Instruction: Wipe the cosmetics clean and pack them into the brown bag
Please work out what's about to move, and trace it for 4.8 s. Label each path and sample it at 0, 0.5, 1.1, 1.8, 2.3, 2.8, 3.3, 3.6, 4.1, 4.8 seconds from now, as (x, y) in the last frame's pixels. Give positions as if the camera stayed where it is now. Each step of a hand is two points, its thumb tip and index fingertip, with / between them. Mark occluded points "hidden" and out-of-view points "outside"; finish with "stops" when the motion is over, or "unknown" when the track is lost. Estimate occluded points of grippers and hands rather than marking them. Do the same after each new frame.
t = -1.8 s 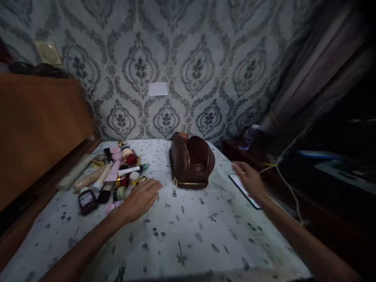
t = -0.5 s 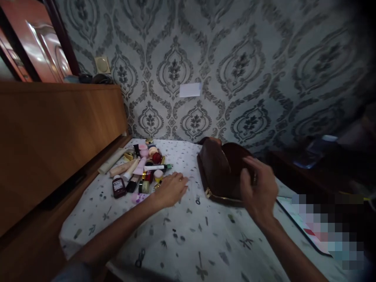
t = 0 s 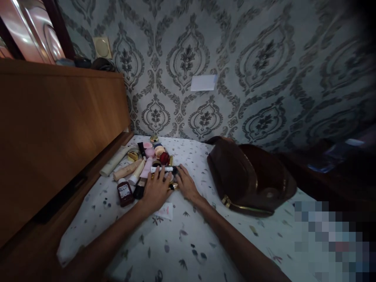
red jar with rose-gold lid: (164, 158) (164, 158) (164, 158) (164, 158) (174, 159) stops
white tissue: hidden hidden hidden hidden hidden hidden hidden hidden (149, 184) (144, 178)
slim gold tube: (171, 161) (171, 161) (171, 161) (171, 161) (171, 161) (171, 161) (183, 156) (190, 154) (166, 155) (166, 155)
peach makeup puff: (159, 151) (159, 151) (159, 151) (159, 151) (170, 147) (159, 150) stops
left hand: (171, 188)/(171, 173) (171, 191)/(174, 176) (160, 169)/(161, 162) (149, 156)/(150, 154) (169, 157)/(167, 154) (141, 156)/(141, 157) (128, 151)/(129, 150) (131, 160)/(133, 158) (151, 206)/(160, 202) (151, 195)/(157, 189)
right hand: (177, 175)/(175, 166) (175, 176)/(174, 168) (175, 176)/(173, 168) (175, 176)/(173, 168) (175, 176)/(173, 168) (180, 172)/(178, 167) (196, 163)/(194, 157) (188, 157)/(186, 151) (161, 174)/(156, 171) (165, 183)/(159, 173)

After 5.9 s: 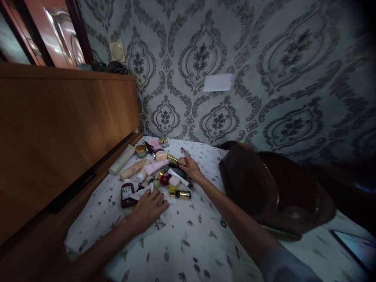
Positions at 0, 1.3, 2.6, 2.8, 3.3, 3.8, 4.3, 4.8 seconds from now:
red jar with rose-gold lid: hidden (202, 165) (203, 168) (193, 163) (198, 162) (199, 160) (189, 190) (190, 190)
white tissue: (141, 193) hidden (139, 177) (143, 178) (154, 181) (165, 184) (176, 195) (176, 187)
dark red bottle with white label: (128, 194) (128, 194) (140, 189) (147, 189) (152, 180) (150, 177) stops
yellow jar with white lid: (174, 184) (182, 170) (175, 157) stops
small green jar: (156, 184) (163, 160) (159, 156) stops
small red jar with gold lid: (164, 179) (171, 152) (167, 152) stops
cream tube with white cap: (143, 173) (143, 173) (143, 173) (150, 166) (152, 160) stops
foundation bottle with black cap: (145, 189) (145, 189) (145, 189) (154, 173) (159, 168) stops
left hand: (162, 206)/(165, 205) (178, 165)/(185, 160) (144, 174)/(140, 166) (150, 176)/(147, 166) (148, 167)/(153, 162) (161, 186)/(168, 182) (181, 205)/(180, 185) (175, 184)/(180, 181)

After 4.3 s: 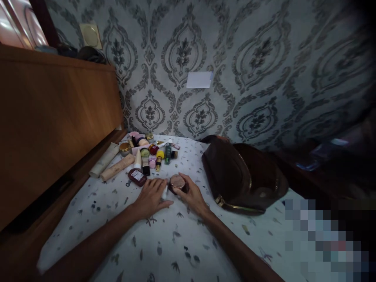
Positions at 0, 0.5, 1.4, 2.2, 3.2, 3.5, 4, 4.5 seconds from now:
white tissue: (165, 191) (165, 183) (176, 169) hidden (167, 184) (170, 187) stops
left hand: (171, 200)/(169, 180) (164, 180)/(168, 177) (178, 167)/(178, 168) (171, 172)/(173, 172) (168, 187)/(169, 181) (169, 184)/(169, 184) (167, 186)/(169, 186) (168, 189)/(170, 190)

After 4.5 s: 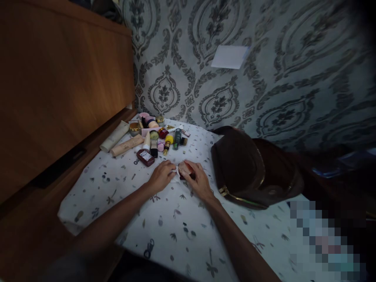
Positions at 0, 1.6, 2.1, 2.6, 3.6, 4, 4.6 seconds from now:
red jar with rose-gold lid: (184, 170) (181, 181) (180, 184) (177, 184) (188, 174) (191, 171) (192, 170)
white tissue: (175, 171) (174, 171) (174, 169) (175, 165) (172, 178) (175, 179) (179, 179)
left hand: (174, 173)/(176, 173) (179, 164)/(177, 160) unknown
right hand: (182, 171)/(183, 161) (181, 185)/(184, 170) (179, 193)/(180, 173) (176, 193)/(176, 176) (189, 179)/(191, 171) (197, 172)/(196, 166) (198, 173)/(195, 168)

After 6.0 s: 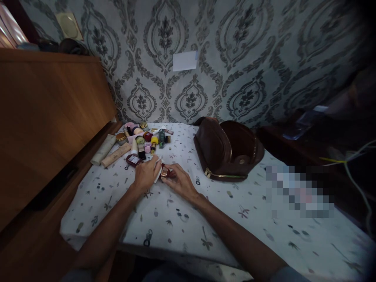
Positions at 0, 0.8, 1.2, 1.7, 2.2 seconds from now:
red jar with rose-gold lid: (165, 172) (169, 164) (174, 162) (166, 170) (168, 168)
white tissue: (158, 172) (160, 171) (164, 170) (158, 163) (156, 169)
left hand: (160, 162)/(159, 164) (159, 160)/(163, 161) (166, 164)/(165, 156) (162, 159)/(165, 159) (161, 157)/(163, 163)
right hand: (164, 179)/(164, 166) (174, 163)/(173, 165) (178, 159)/(174, 163) (166, 176)/(167, 160) (163, 177)/(170, 162)

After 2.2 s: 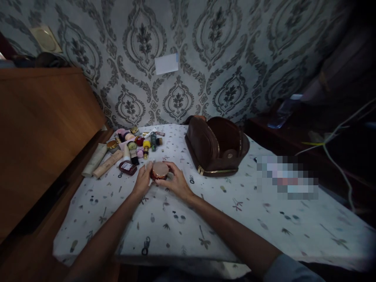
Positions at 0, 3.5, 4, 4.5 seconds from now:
white tissue: (149, 174) (160, 173) (159, 174) (130, 161)
left hand: (152, 161)/(155, 166) (164, 168)/(166, 175) (163, 171)/(165, 174) (133, 158)/(136, 159)

